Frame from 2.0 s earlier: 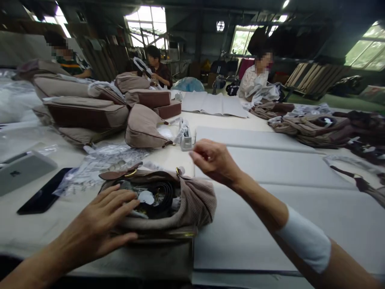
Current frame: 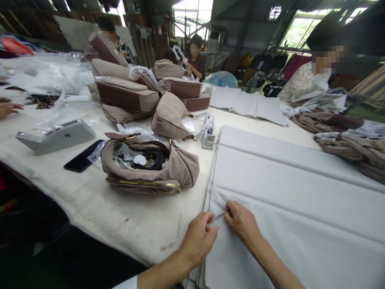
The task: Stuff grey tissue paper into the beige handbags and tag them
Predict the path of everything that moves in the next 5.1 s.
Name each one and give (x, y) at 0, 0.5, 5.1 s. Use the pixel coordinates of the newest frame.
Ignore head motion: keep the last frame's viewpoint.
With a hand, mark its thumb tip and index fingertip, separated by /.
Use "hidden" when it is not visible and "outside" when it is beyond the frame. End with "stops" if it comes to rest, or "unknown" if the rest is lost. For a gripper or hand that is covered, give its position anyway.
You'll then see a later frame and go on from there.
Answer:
grey tissue paper sheet: (292, 210) (304, 218) (157, 189)
left hand: (217, 228)/(218, 220) (213, 225)/(213, 214) (208, 210)/(203, 204)
right hand: (231, 212)/(228, 212) (232, 213)/(229, 213) (228, 202)/(225, 204)

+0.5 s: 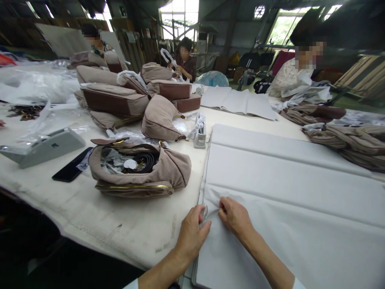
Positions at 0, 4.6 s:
grey tissue paper sheet: (289, 207) (147, 192)
left hand: (206, 223)/(206, 212) (198, 208)/(196, 203)
right hand: (224, 210)/(222, 210) (220, 199)/(217, 201)

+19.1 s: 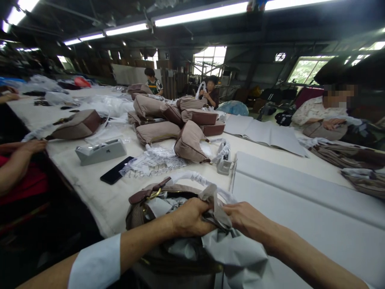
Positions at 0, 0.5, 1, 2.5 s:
beige handbag with gold zipper: (174, 234) (174, 234) (184, 234) (180, 228)
grey tissue paper sheet: (220, 237) (195, 225) (203, 225) (180, 214)
right hand: (225, 227)/(224, 230) (216, 231)/(219, 235) (221, 249)/(221, 247) (219, 253)/(219, 245)

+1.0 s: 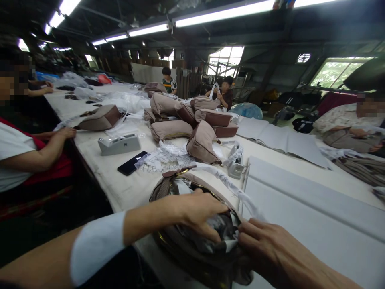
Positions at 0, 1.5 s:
beige handbag with gold zipper: (199, 233) (193, 227)
grey tissue paper sheet: (217, 227) (192, 213)
left hand: (218, 239)/(220, 216) (157, 216)/(164, 215)

